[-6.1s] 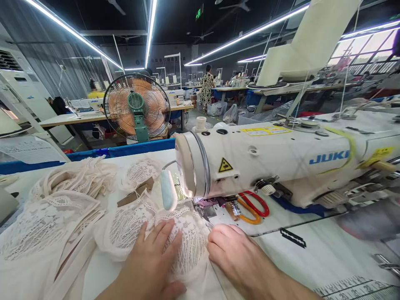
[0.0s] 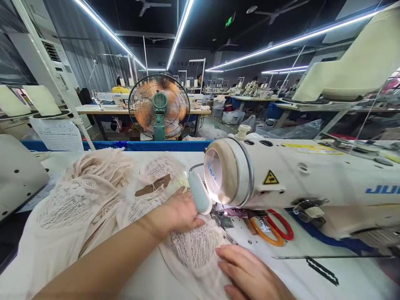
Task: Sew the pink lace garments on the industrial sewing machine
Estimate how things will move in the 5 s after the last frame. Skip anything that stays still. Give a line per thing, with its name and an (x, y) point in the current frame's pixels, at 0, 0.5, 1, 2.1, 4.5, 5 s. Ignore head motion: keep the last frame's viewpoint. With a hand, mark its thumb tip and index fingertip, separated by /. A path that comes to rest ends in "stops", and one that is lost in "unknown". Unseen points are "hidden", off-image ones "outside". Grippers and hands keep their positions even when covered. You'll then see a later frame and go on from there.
pink lace garment: (194, 246) (194, 245) (194, 246) (182, 237) (186, 247) (189, 246)
left hand: (205, 223)/(202, 209) (207, 219)/(208, 211) (204, 215)/(205, 214) (200, 213)/(202, 204) (209, 194)/(208, 195) unknown

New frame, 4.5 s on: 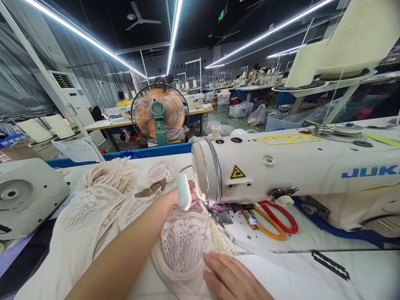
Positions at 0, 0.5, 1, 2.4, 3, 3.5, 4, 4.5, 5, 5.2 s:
pink lace garment: (184, 243) (187, 242) (175, 286) (180, 290) stops
small flat black blade tool: (330, 264) (330, 264) (330, 264) hidden (176, 226) (177, 226) (183, 231) (175, 226) (184, 229) (180, 229)
right hand: (215, 287)/(205, 274) (208, 299)/(203, 270) outside unknown

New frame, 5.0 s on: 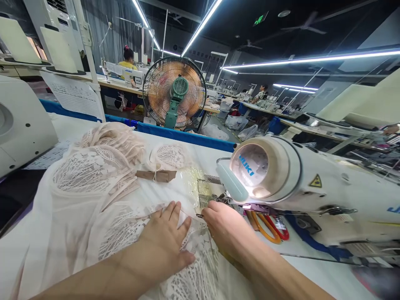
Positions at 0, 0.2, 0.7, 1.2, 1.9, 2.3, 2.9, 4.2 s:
pink lace garment: (191, 275) (191, 273) (194, 271) (195, 270) (191, 272) (196, 286) (179, 277) (178, 272)
small flat black blade tool: (200, 216) (196, 215) (204, 217) (209, 222) (246, 238) (334, 284) (355, 297) (355, 297)
left hand: (196, 256)/(190, 218) (196, 256)/(190, 218) (196, 254)/(190, 217) (196, 254)/(189, 218) (192, 254)/(188, 218) (203, 264)/(209, 234) outside/(208, 247) outside/(203, 247)
right hand: (217, 221)/(210, 226) (215, 223)/(207, 226) (223, 227)/(214, 230) (227, 230)/(219, 234) (253, 239)/(244, 242) (322, 263)/(314, 263) (214, 223)/(210, 225) (203, 203)/(203, 205)

